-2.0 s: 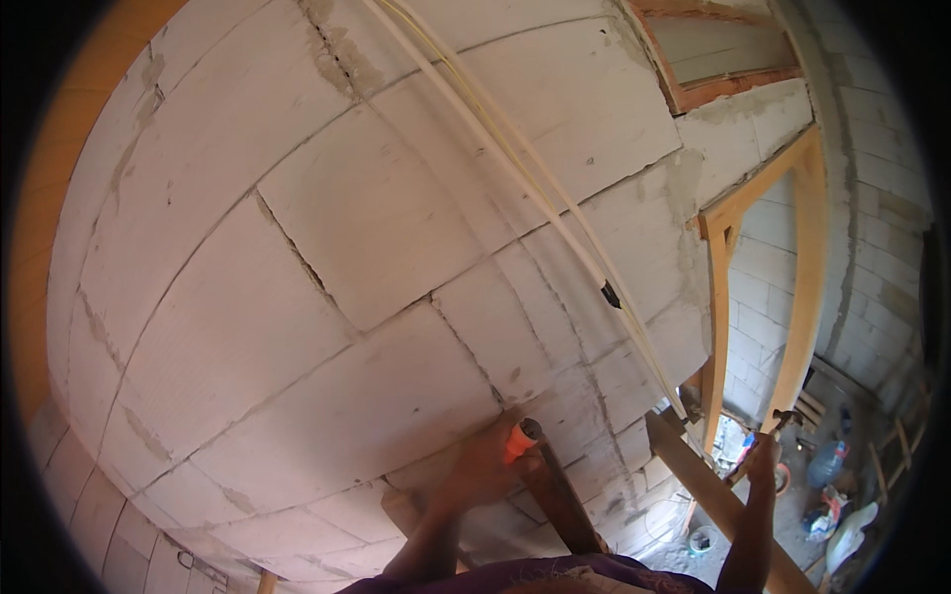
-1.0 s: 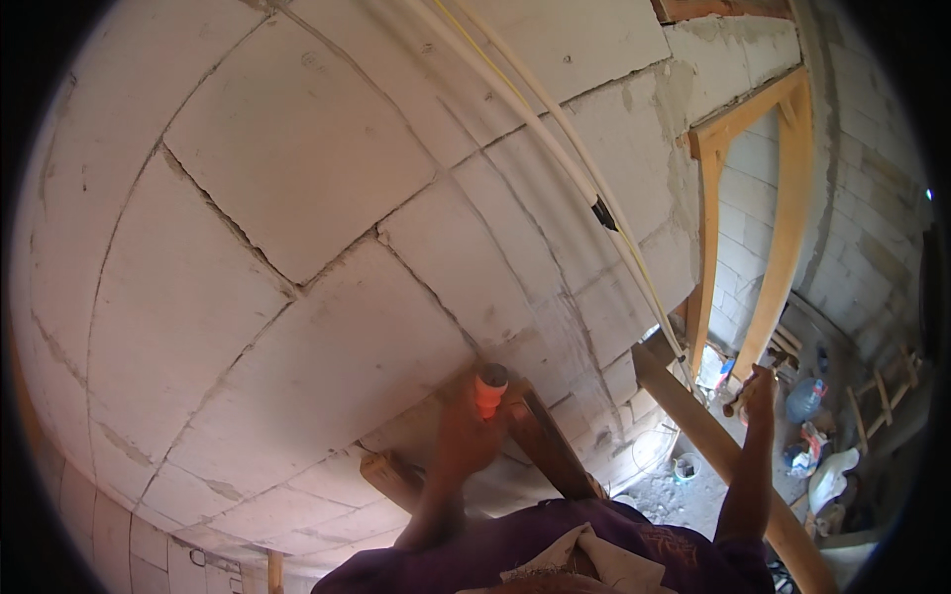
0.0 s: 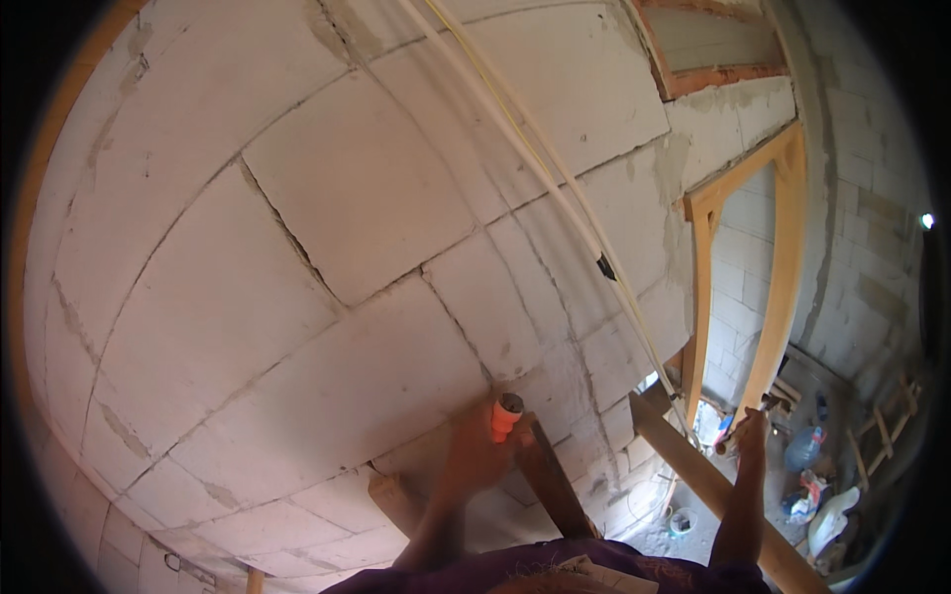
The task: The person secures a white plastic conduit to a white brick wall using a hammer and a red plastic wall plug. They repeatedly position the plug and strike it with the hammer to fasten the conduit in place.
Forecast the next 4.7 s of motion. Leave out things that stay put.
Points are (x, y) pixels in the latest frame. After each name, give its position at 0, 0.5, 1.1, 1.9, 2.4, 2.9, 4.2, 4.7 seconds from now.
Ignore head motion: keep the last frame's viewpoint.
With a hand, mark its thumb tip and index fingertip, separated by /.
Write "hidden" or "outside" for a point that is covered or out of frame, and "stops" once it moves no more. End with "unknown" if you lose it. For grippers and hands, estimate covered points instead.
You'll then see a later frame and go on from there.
chisel with orange handle: (504, 420) (505, 417) (506, 417) (499, 419) (351, 329) (425, 117) (493, 114) (491, 106)
claw hammer with white-wrapped handle: (752, 417) (751, 416) (748, 418) (752, 415) (748, 414) (750, 412) (778, 395) (751, 349)
left hand: (528, 433)/(510, 414) (529, 432)/(509, 409) (529, 431)/(510, 406) (522, 432)/(507, 408) (331, 325)/(368, 257) (443, 73)/(416, 31) (521, 117)/(486, 49) (524, 126)/(475, 48)
right hand: (748, 408)/(745, 414) (746, 406)/(744, 413) (746, 405)/(744, 411) (747, 408)/(744, 412) (744, 403)/(740, 411) (746, 399)/(742, 409) (761, 398)/(756, 380) (746, 353)/(726, 332)

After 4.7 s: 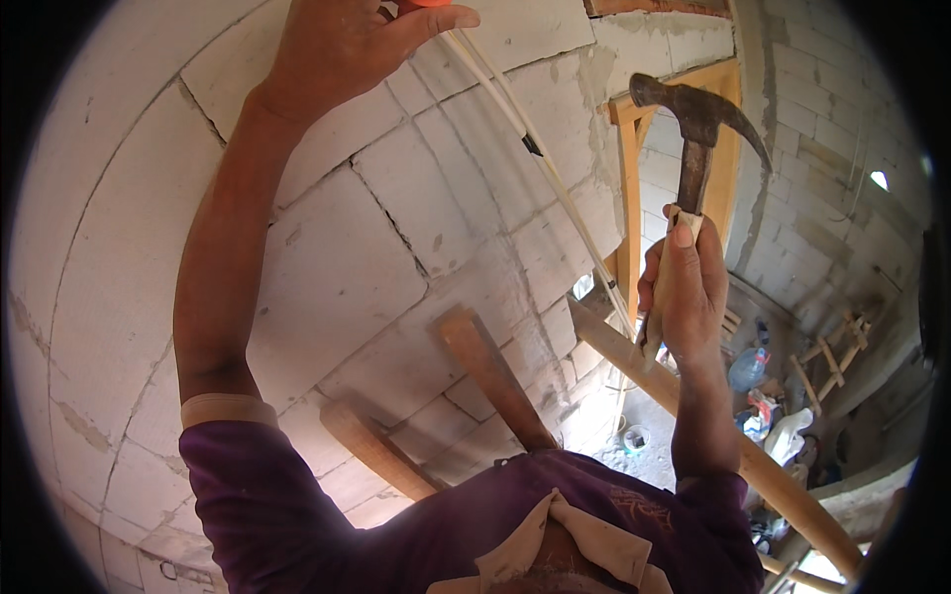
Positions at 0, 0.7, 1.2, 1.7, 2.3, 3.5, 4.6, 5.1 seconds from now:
chisel with orange handle: (422, 4) (428, 5) (423, 9) (431, 0) (393, 3) hidden hidden hidden
claw hammer with white-wrapped handle: (687, 223) (755, 93) (668, 37) (616, 66) (697, 164) (739, 30) (689, 52) outside
left hand: (452, 20)/outside (459, 14)/outside (462, 18)/outside outside outside outside outside outside
right hand: (682, 222)/(659, 211) (655, 77)/(642, 84) (638, 51)/(634, 62) (590, 82)/(611, 92) (672, 174)/(656, 161) (612, 17)/(608, 15) (660, 51)/(650, 71) outside

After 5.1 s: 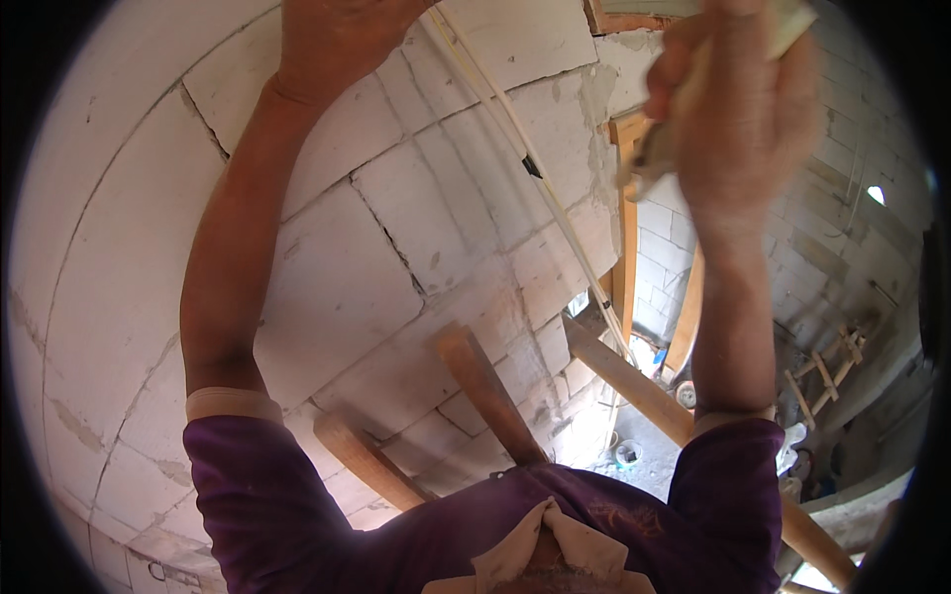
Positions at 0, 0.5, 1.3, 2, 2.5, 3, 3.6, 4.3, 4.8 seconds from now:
claw hammer with white-wrapped handle: (773, 27) (681, 17) (737, 50) (710, 57) (704, 99) (782, 23) outside (741, 106) (760, 0)
right hand: outside (650, 32)/(650, 54) (696, 46)/(675, 66) (664, 52)/(656, 69) (667, 96)/(659, 122) (696, 6)/(675, 21) outside (710, 103)/(690, 111) outside

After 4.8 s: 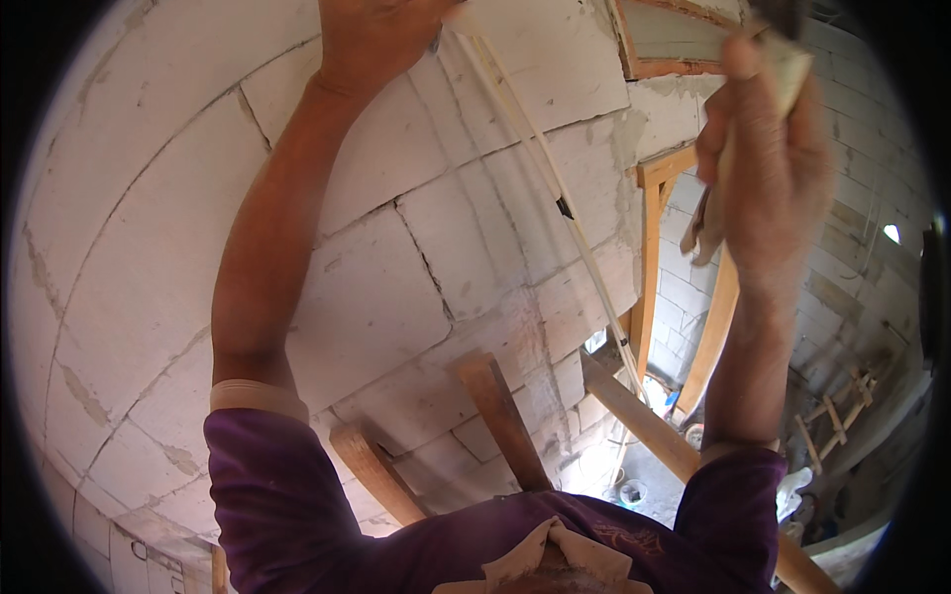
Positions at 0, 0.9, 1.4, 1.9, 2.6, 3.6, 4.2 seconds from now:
chisel with orange handle: (437, 6) (446, 13) outside (443, 5) hidden outside hidden
claw hammer with white-wrapped handle: (776, 62) (654, 31) (767, 135) (780, 52) (745, 29) (739, 123) (651, 6)
right hand: (738, 42)/(712, 56) (621, 25)/(636, 46) (736, 129)/(713, 139) (741, 45)/(719, 55) outside/(627, 8) (701, 117)/(693, 133) (615, 1)/(621, 8)

